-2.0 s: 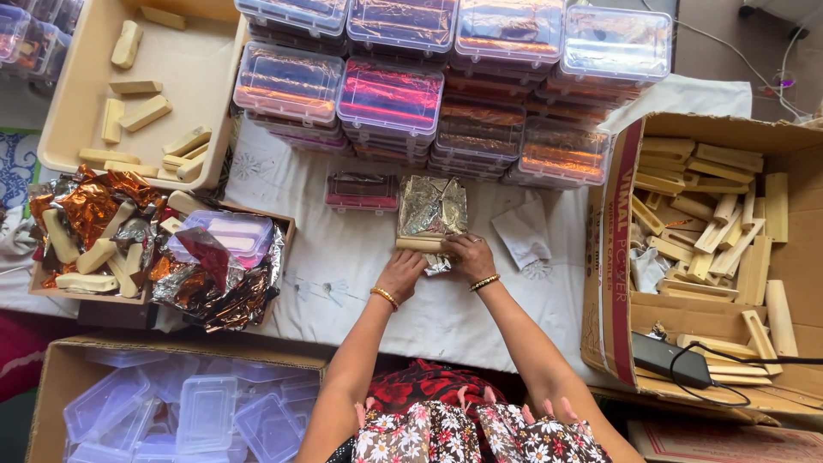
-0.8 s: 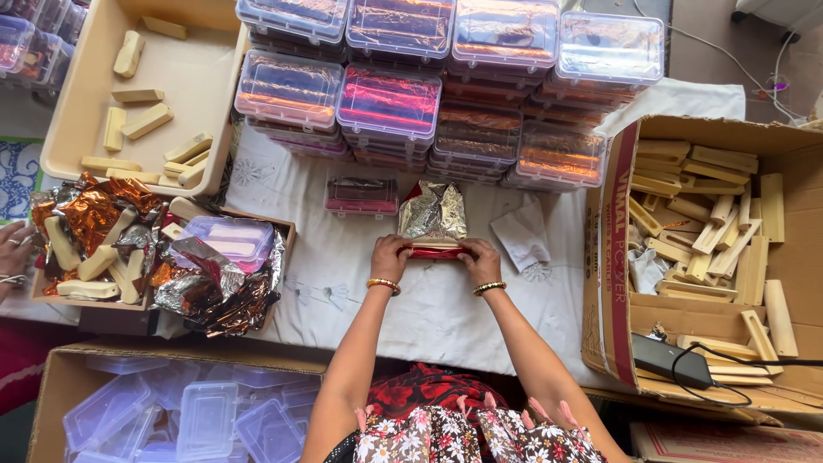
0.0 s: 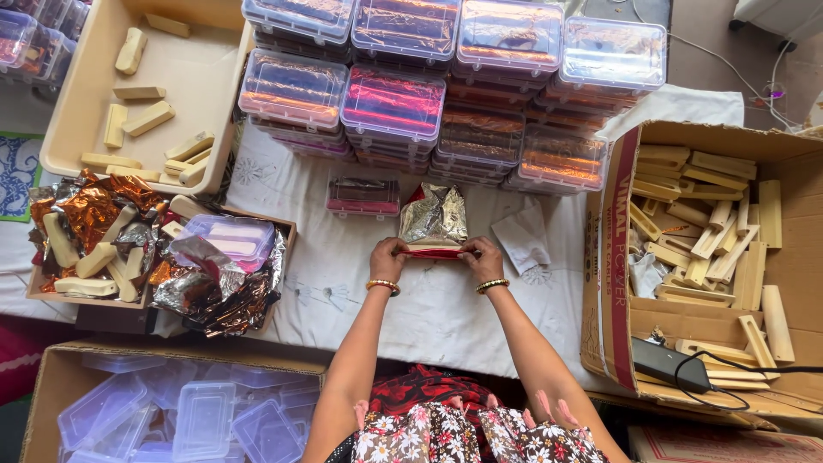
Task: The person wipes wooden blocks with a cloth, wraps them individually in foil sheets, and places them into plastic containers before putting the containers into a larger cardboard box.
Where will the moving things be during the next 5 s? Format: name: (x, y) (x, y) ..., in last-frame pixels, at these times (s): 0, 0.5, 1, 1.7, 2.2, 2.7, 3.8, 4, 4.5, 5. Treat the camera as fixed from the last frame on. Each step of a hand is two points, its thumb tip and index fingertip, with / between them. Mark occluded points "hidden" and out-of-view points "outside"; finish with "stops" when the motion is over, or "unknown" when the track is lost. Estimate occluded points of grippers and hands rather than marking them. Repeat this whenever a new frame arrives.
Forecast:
red and silver foil wrapper: (433, 221) (434, 224) (433, 224) (432, 222) (435, 227) (436, 235) (437, 249) stops
left hand: (407, 255)/(404, 247) (410, 253)/(404, 248) (409, 251)/(404, 246) (413, 257)/(423, 246) (413, 251)/(419, 239) (421, 255)/(418, 243) (415, 267)/(421, 251) (416, 263)/(421, 250) (413, 260)/(422, 244) (418, 262)/(416, 244)
right hand: (460, 254)/(464, 248) (457, 257)/(459, 245) (453, 256)/(452, 253) (453, 250)/(447, 240) (459, 257)/(450, 239) (456, 251)/(454, 241) (458, 263)/(471, 245) (463, 265)/(471, 248) (451, 267)/(450, 250) (452, 256)/(453, 246)

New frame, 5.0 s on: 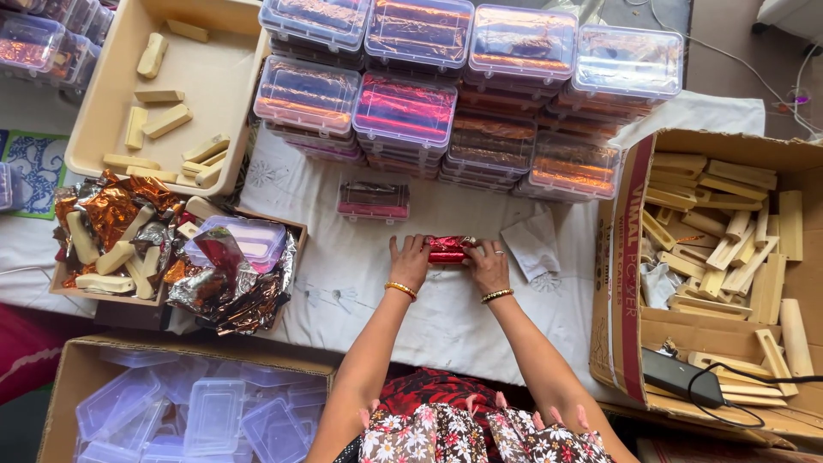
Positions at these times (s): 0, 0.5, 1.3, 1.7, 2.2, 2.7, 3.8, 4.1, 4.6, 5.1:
red and silver foil wrapper: (446, 251) (446, 250) (450, 253) (444, 263) (432, 260) (432, 288) (386, 224) (385, 225) (379, 232) (380, 232)
small clear plastic container with hinged lid: (374, 201) (374, 201) (374, 201) (374, 201) (381, 202) (404, 234) (382, 231) stops
left hand: (430, 265)/(428, 246) (435, 253)/(430, 241) (433, 257)/(440, 246) (435, 264)/(443, 251) (361, 218)/(369, 186) (388, 264)/(388, 240) (362, 211)/(361, 203) (360, 208)/(360, 201) (353, 205)/(354, 201) (351, 205)/(352, 202)
right hand: (464, 259)/(465, 249) (456, 262)/(453, 255) (460, 252)/(456, 239) (451, 263)/(446, 250) (453, 268)/(448, 254) (456, 288)/(448, 279) (405, 220)/(395, 211) (405, 223)/(394, 213) (400, 226)/(388, 217) (399, 227)/(389, 221)

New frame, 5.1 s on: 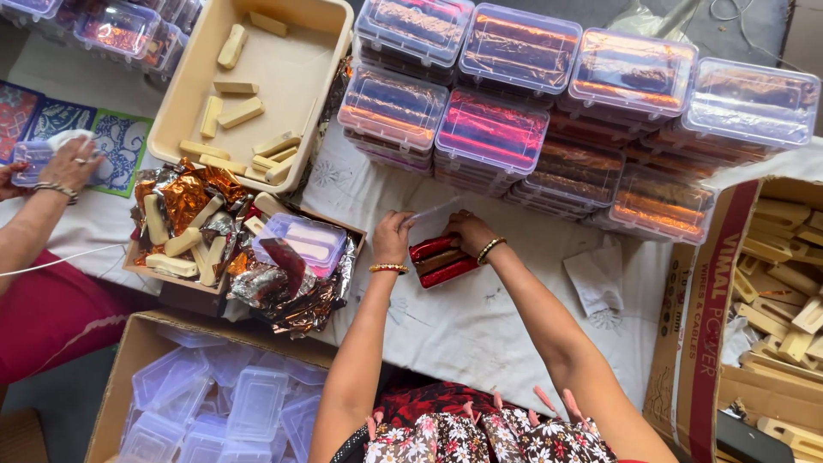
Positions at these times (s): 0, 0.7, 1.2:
red and silver foil wrapper: (433, 246) (457, 241) (460, 240)
small clear plastic container with hinged lid: (440, 256) (456, 254) (455, 252)
left hand: (412, 219)/(413, 215) (449, 255)/(451, 246) (454, 249)/(461, 240)
right hand: (453, 244)/(444, 236) (475, 243)/(471, 230) (472, 242)/(470, 232)

